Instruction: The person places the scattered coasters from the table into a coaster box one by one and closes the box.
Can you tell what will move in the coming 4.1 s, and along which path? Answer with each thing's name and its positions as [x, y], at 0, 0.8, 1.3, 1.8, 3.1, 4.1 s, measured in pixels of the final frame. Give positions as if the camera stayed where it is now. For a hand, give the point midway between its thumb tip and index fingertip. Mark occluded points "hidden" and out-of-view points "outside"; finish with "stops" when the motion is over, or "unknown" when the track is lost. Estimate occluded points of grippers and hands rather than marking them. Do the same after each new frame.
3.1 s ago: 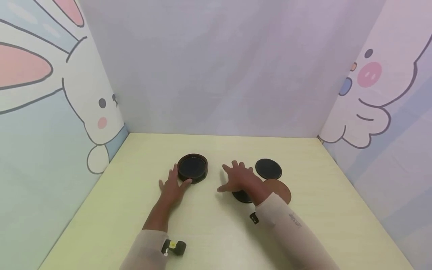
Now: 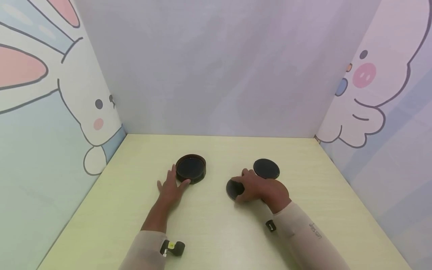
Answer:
black round coaster: [238, 189] [236, 184] [233, 179] [227, 172] [206, 160] [193, 164]
right hand: [235, 193] [235, 187] [231, 182] [224, 175] [202, 162] [190, 166]

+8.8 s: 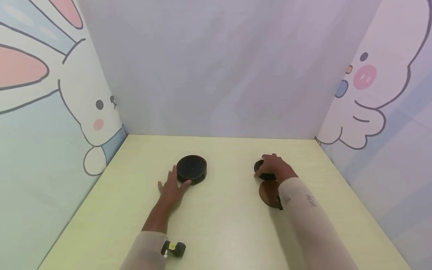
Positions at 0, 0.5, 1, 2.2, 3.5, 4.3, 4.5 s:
black round coaster: [266, 170] [265, 170] [265, 170] [254, 164] [224, 158] [206, 163] [202, 164]
right hand: [260, 167] [261, 169] [260, 169] [250, 161] [220, 158] [202, 163] [198, 164]

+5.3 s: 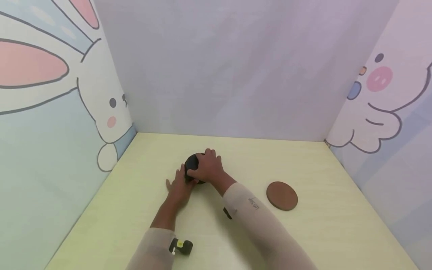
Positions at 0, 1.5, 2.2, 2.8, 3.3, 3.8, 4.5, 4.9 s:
right hand: [192, 166] [214, 152] [233, 155] [241, 162] [259, 170] [267, 183] [274, 195] [275, 197]

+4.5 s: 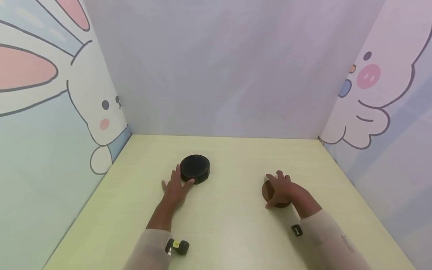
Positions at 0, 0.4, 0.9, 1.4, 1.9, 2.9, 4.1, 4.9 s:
brown round coaster: [276, 194] [276, 194] [275, 193] [270, 186] [261, 176] [243, 168] [208, 165] [198, 164]
right hand: [268, 193] [270, 195] [270, 195] [267, 185] [259, 175] [239, 169] [204, 166] [193, 166]

